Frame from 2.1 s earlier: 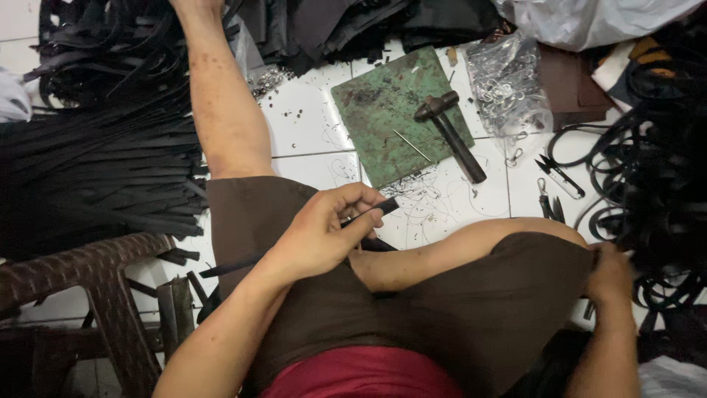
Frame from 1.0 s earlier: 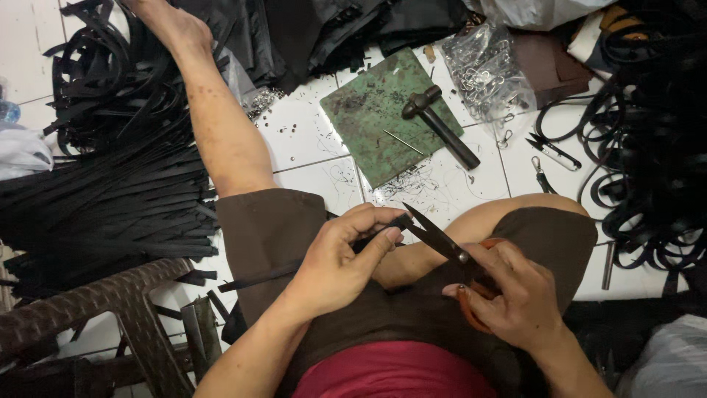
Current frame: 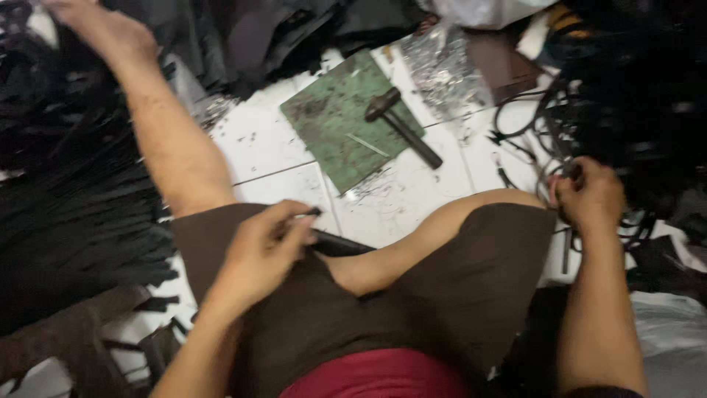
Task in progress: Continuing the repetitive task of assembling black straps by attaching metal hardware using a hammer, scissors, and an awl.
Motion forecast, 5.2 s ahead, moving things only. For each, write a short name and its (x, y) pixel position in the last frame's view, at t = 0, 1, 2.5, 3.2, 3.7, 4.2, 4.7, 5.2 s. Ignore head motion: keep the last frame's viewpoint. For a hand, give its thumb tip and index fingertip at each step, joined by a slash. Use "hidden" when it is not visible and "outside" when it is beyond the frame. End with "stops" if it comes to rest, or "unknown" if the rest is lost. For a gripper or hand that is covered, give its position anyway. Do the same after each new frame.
black strap: (307, 214) (286, 214) (218, 298) (225, 311) (231, 308) (234, 304) (223, 309) (318, 209)
orange-handled scissors: (556, 171) (537, 183) stops
metal swivel clasp: hidden hidden (301, 258) (330, 246) (346, 234) (352, 233) (353, 235) (343, 200)
left hand: (312, 223)/(316, 214) (291, 217)/(300, 211) (331, 253)/(333, 246) (341, 244)/(344, 238) (341, 244)/(345, 244) (342, 243)/(343, 239) (339, 240)/(345, 248) (330, 205)/(332, 207)
right hand: (561, 180)/(572, 165) (457, 124)/(459, 120) (343, 233)/(334, 232) (353, 233)/(351, 241) (355, 240)/(355, 242) (356, 242)/(356, 240) (356, 240)/(356, 240) (348, 206)/(351, 204)

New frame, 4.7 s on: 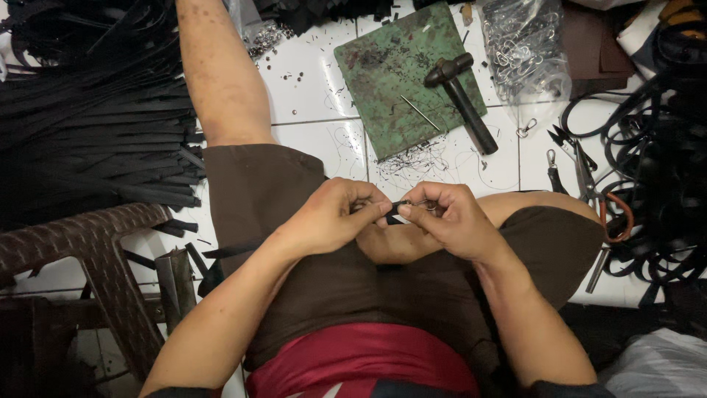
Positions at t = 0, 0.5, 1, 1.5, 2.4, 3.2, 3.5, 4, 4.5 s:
black strap: (252, 248) (367, 168) (261, 191) (271, 188) (291, 142) (280, 132) (288, 143) (304, 148) (307, 148)
metal swivel clasp: (420, 206) (419, 168) (397, 124) stops
left hand: (385, 207)/(389, 216) (384, 167)/(384, 169) (369, 128)/(366, 134) (367, 126)/(361, 133) (244, 137)/(265, 139) (200, 101)/(188, 79) (344, 115)/(345, 102) (364, 133)/(364, 127) (367, 131)/(369, 125)
right hand: (400, 211)/(399, 210) (398, 172)/(401, 171) (387, 131)/(387, 130) (382, 128)/(384, 120) (381, 126)/(385, 121) (381, 128)/(384, 121) (381, 128)/(384, 121) (381, 127)/(384, 121) (388, 129)/(386, 123)

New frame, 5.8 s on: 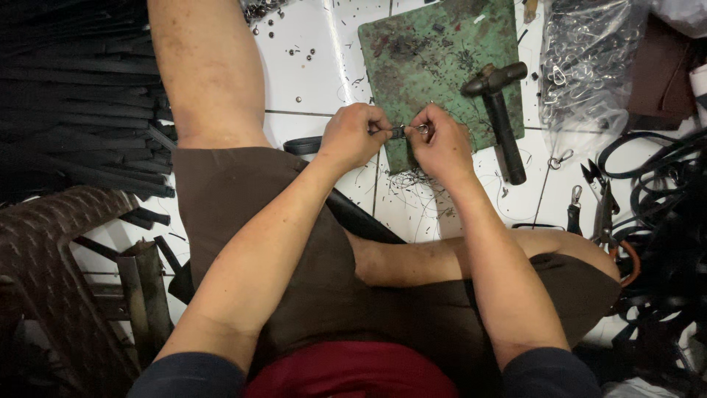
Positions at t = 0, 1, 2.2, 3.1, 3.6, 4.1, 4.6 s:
thin metal awl: (434, 105) (434, 105) (473, 115) (433, 128) (421, 129) (416, 130) (409, 131)
right hand: (409, 132)/(414, 128) (403, 134)/(407, 132) (469, 148)/(486, 106) (442, 123)/(430, 122) (430, 126)/(420, 126) (425, 125)/(417, 126) (408, 129)/(408, 127)

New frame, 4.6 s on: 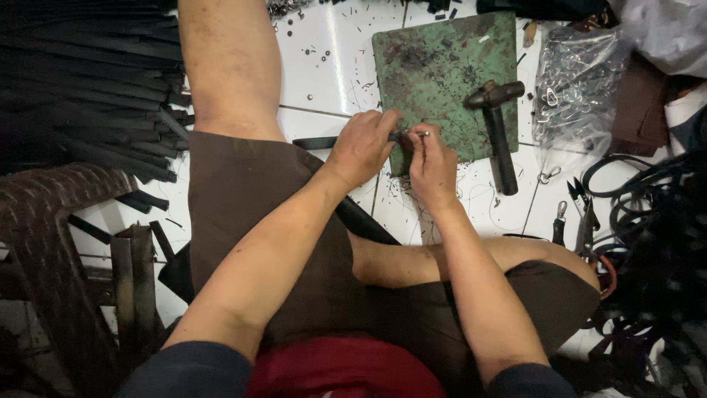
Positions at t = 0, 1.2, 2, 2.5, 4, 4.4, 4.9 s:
black strap: (324, 143) (326, 146) (327, 147) (337, 134) outside hidden hidden
metal swivel clasp: hidden (418, 141) (421, 140) (418, 138) outside hidden hidden
thin metal awl: (416, 133) (405, 139) (410, 137) (409, 156) hidden hidden hidden
dark-handled hammer: (497, 135) (465, 153) (494, 120) (519, 131) stops
left hand: (393, 143)/(396, 126) (403, 141)/(409, 138) (407, 141)/(409, 137) (402, 143)/(400, 138) outside outside (93, 111)/(98, 105)
right hand: (414, 132)/(414, 131) (470, 167)/(466, 154) (483, 131)/(498, 113) (412, 161)/(411, 165) (452, 196)/(446, 181) outside outside

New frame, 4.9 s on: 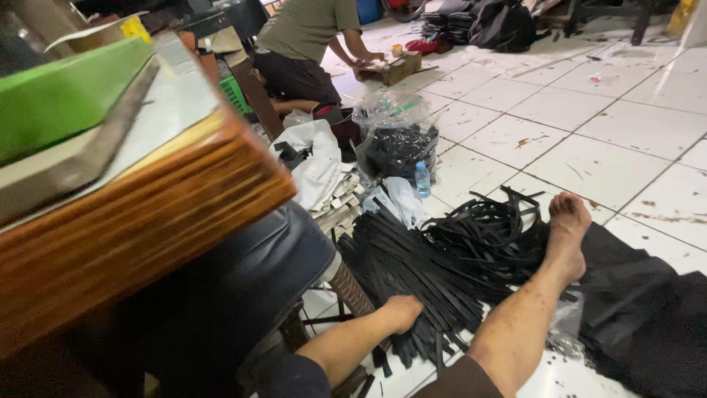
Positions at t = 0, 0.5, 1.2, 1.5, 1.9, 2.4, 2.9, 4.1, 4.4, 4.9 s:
black strap: hidden (448, 317) outside outside outside outside outside outside outside outside
left hand: (412, 313)/(415, 313) (442, 314)/(439, 304) outside outside outside outside outside outside outside outside
right hand: (584, 240)/(568, 207) (616, 312)/(609, 309) outside outside outside outside outside outside outside outside

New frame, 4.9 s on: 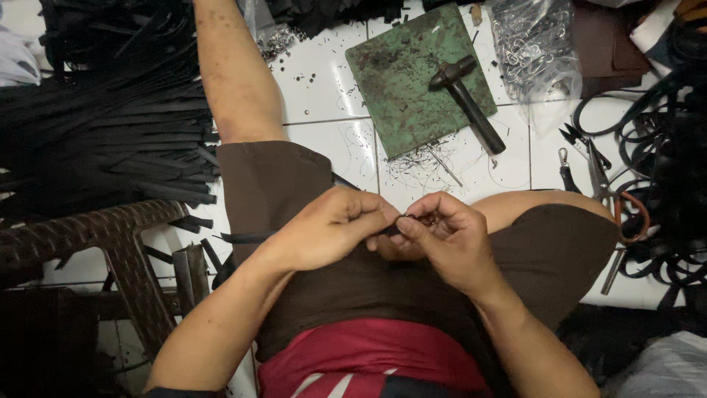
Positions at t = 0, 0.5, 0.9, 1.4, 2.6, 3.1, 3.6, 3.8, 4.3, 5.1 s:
black strap: (256, 237) (261, 236) (257, 236) (353, 187) (311, 147) (310, 141) (314, 141) stops
metal swivel clasp: (425, 222) (425, 214) (434, 216) (447, 187) (393, 107) stops
left hand: (392, 222)/(402, 232) (397, 223)/(403, 222) (390, 220)/(396, 225) (316, 190)/(317, 196) (376, 126)/(366, 123) (366, 114)/(368, 113) (378, 128)/(374, 122) (379, 129)/(375, 123) (375, 129)/(372, 122) (383, 126)/(387, 122)
right hand: (402, 223)/(406, 216) (410, 224)/(408, 215) (412, 218)/(408, 218) (428, 184)/(424, 183) (389, 123)/(398, 124) (390, 123)/(396, 124) stops

